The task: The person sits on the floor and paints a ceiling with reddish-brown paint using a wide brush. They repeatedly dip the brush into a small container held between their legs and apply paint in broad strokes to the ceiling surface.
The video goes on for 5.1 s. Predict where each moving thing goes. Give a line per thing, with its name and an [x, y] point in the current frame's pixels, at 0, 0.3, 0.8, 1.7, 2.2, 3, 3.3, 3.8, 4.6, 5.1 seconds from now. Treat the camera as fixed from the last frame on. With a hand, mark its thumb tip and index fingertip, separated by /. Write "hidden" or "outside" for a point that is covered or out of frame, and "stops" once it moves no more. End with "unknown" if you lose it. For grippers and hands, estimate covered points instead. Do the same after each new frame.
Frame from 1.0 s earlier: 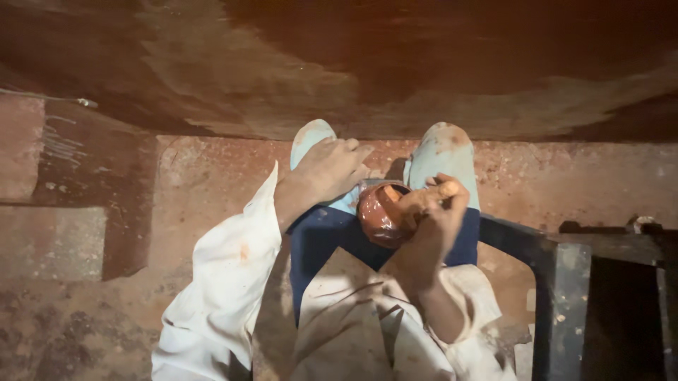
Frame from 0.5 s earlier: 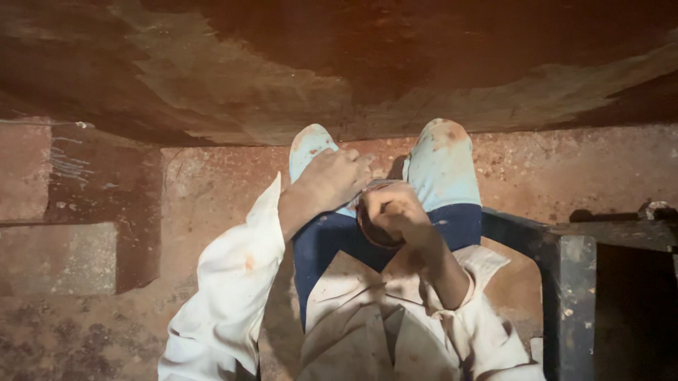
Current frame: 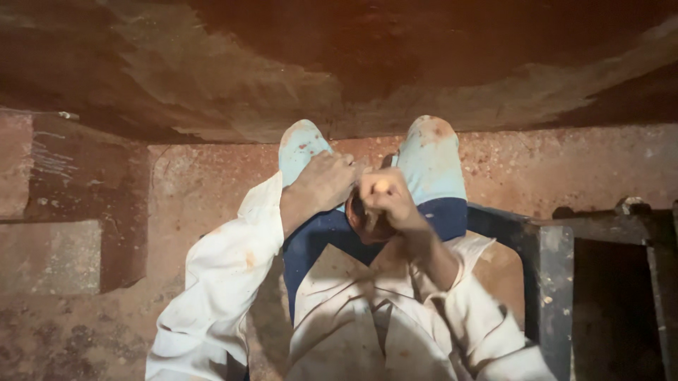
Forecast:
wide paintbrush with wooden handle: [374, 206] [392, 189] [387, 185] [396, 199] [394, 203] [418, 228] [419, 232] [424, 235] [441, 206] [450, 210]
right hand: [362, 197]/[367, 204] [399, 173]/[393, 164] [399, 180]/[397, 185] [392, 177]/[394, 205] [391, 189]/[402, 211] [433, 220]/[446, 239] [436, 234]/[445, 247] [448, 234]/[455, 249] [479, 203]/[472, 221] [501, 215]/[490, 234]

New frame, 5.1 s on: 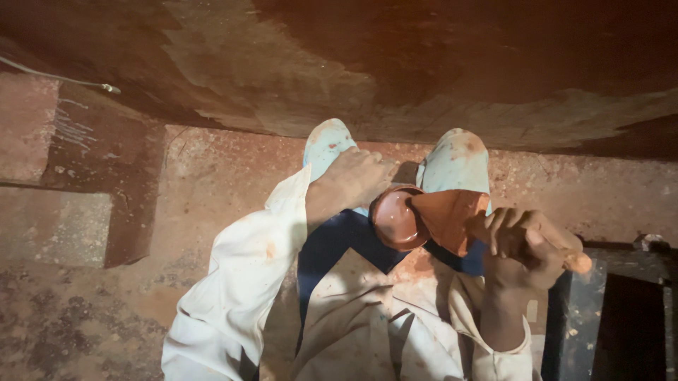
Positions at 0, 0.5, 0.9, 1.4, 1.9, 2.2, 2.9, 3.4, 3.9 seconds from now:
wide paintbrush with wooden handle: [482, 226] [495, 241] [501, 243] [510, 246] [521, 244] [533, 243] [486, 253] [488, 263] [469, 258]
left hand: [383, 178]/[384, 171] [385, 181]/[384, 170] [386, 177]/[385, 169] [387, 182]/[383, 172] [385, 182]/[384, 172] [383, 181]/[382, 172] [393, 192]/[385, 175] [383, 190]/[391, 178] [392, 126]/[381, 90]
right hand: [538, 238]/[521, 256] [592, 266]/[550, 271] [611, 277]/[557, 287] [635, 281]/[567, 287] [646, 282]/[585, 286] [664, 309]/[597, 285] [565, 255]/[541, 272] [548, 277]/[545, 269] [489, 275]/[495, 262]

